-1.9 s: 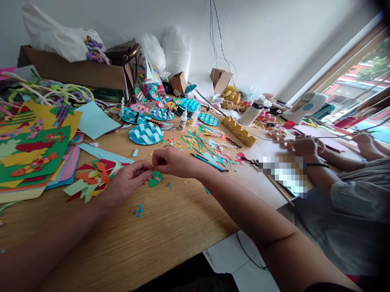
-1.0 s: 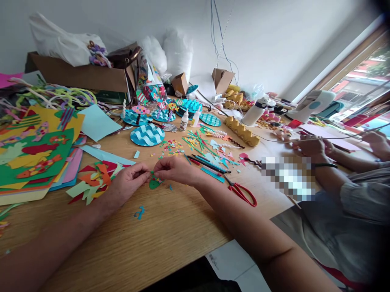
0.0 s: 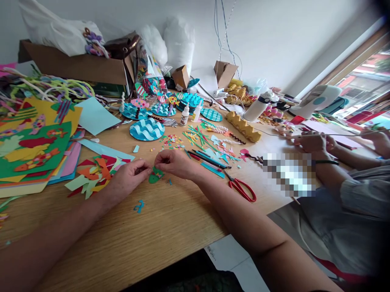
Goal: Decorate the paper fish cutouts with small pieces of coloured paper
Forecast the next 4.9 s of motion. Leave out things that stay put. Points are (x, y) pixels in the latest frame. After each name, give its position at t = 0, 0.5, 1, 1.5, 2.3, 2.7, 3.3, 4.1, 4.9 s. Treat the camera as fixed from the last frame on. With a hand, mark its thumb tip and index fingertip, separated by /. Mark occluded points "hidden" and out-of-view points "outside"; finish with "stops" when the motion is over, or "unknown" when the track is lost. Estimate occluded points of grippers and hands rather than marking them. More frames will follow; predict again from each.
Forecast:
tiny orange paper piece: (155, 166) (156, 170) (155, 170) (154, 172) (155, 172) (154, 172) (155, 172) (158, 174) (158, 174)
left hand: (154, 170)/(152, 175) (150, 175)/(152, 179) (145, 174)/(153, 177) stops
right hand: (158, 166)/(157, 168) (160, 169)/(158, 171) (157, 167)/(156, 170) (154, 169)/(155, 171) (154, 169)/(157, 171) (155, 169)/(157, 171) (156, 169)/(157, 170) (167, 154)/(166, 157) (182, 148)/(177, 149)

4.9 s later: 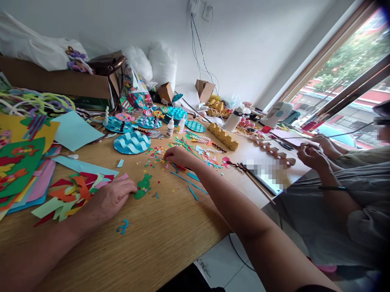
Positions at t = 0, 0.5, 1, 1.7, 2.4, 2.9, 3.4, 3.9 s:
right hand: (168, 159)/(164, 161) (164, 156)/(161, 158) (158, 158)/(156, 157) (173, 151)/(168, 152) (162, 152)/(163, 151) (162, 151)/(163, 149) (167, 148)/(165, 149) (169, 149)/(165, 149)

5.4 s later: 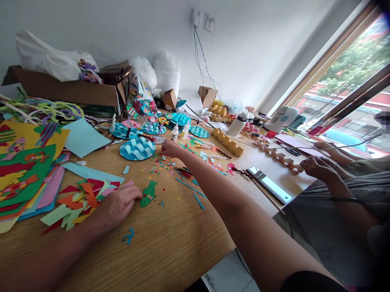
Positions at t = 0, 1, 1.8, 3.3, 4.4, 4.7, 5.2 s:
left hand: (134, 196)/(142, 201) (134, 197)/(142, 201) (134, 197)/(142, 201) (168, 165)/(164, 167) (165, 169)/(160, 170) stops
right hand: (164, 154)/(163, 153) (164, 153)/(163, 153) (165, 152)/(164, 153) (166, 163)/(164, 166) (169, 165)/(166, 162) (168, 159)/(167, 162) (166, 161)/(167, 158)

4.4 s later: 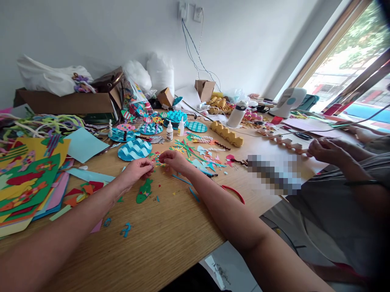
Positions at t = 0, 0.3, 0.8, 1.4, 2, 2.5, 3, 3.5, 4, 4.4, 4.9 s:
tiny pale paper piece: hidden hidden hidden (159, 157) (153, 167) (151, 170) (150, 172) (150, 175) (145, 184) (143, 190) (143, 190)
left hand: (157, 167)/(154, 168) (156, 167)/(153, 169) (155, 167)/(152, 170) (155, 167)/(152, 169) (157, 168)/(153, 171) (153, 171)/(150, 174) (151, 174)/(148, 177) (152, 175)/(149, 178) (134, 200)/(140, 203) (130, 202)/(139, 202) (129, 203)/(140, 201)
right hand: (164, 162)/(160, 160) (160, 157)/(161, 159) (159, 159)/(161, 156) (162, 160)/(158, 160) (154, 168)/(155, 170) (153, 171)/(154, 174) (151, 173)/(152, 175) (152, 175)/(151, 178) (147, 183)/(148, 184) (147, 188)/(146, 189) (146, 190)/(146, 190)

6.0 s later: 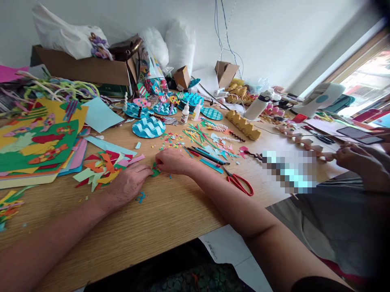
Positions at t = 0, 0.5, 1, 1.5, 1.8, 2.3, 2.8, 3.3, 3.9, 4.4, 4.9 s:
left hand: (145, 175)/(154, 175) (145, 175)/(154, 175) (145, 175)/(153, 175) (144, 175)/(153, 176) (143, 175)/(154, 175) (144, 174)/(153, 175) (145, 175)/(154, 176) (142, 169)/(151, 169) (149, 158)/(159, 161) (147, 168)/(157, 171) (147, 168)/(156, 171)
right hand: (160, 165)/(159, 166) (159, 166)/(158, 165) (159, 164)/(156, 166) (159, 163)/(156, 165) (159, 163)/(156, 165) (159, 163)/(157, 165) (158, 164)/(157, 166) (161, 153)/(159, 156) (172, 140)/(169, 143) (185, 143)/(179, 143) (177, 147)/(177, 148)

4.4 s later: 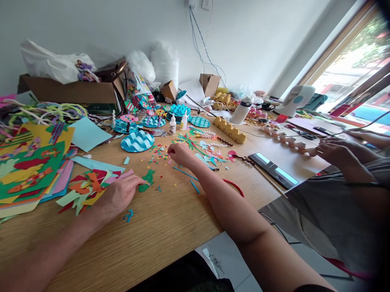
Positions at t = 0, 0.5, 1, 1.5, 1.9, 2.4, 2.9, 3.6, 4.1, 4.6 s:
left hand: (134, 184)/(146, 186) (134, 184)/(144, 186) (128, 179)/(136, 179) (129, 178)/(135, 179) (130, 180)/(135, 180) (148, 166)/(150, 160) (160, 158)/(161, 160) (160, 158)/(159, 160) (159, 157)/(159, 159) (157, 155)/(158, 156)
right hand: (173, 154)/(168, 155) (166, 159)/(166, 159) (166, 156)/(167, 157) (168, 156)/(168, 157) (170, 153)/(170, 157) (161, 154)/(164, 158) (161, 154)/(164, 158) (168, 156)/(167, 158) (170, 153)/(166, 156) (175, 149)/(171, 149)

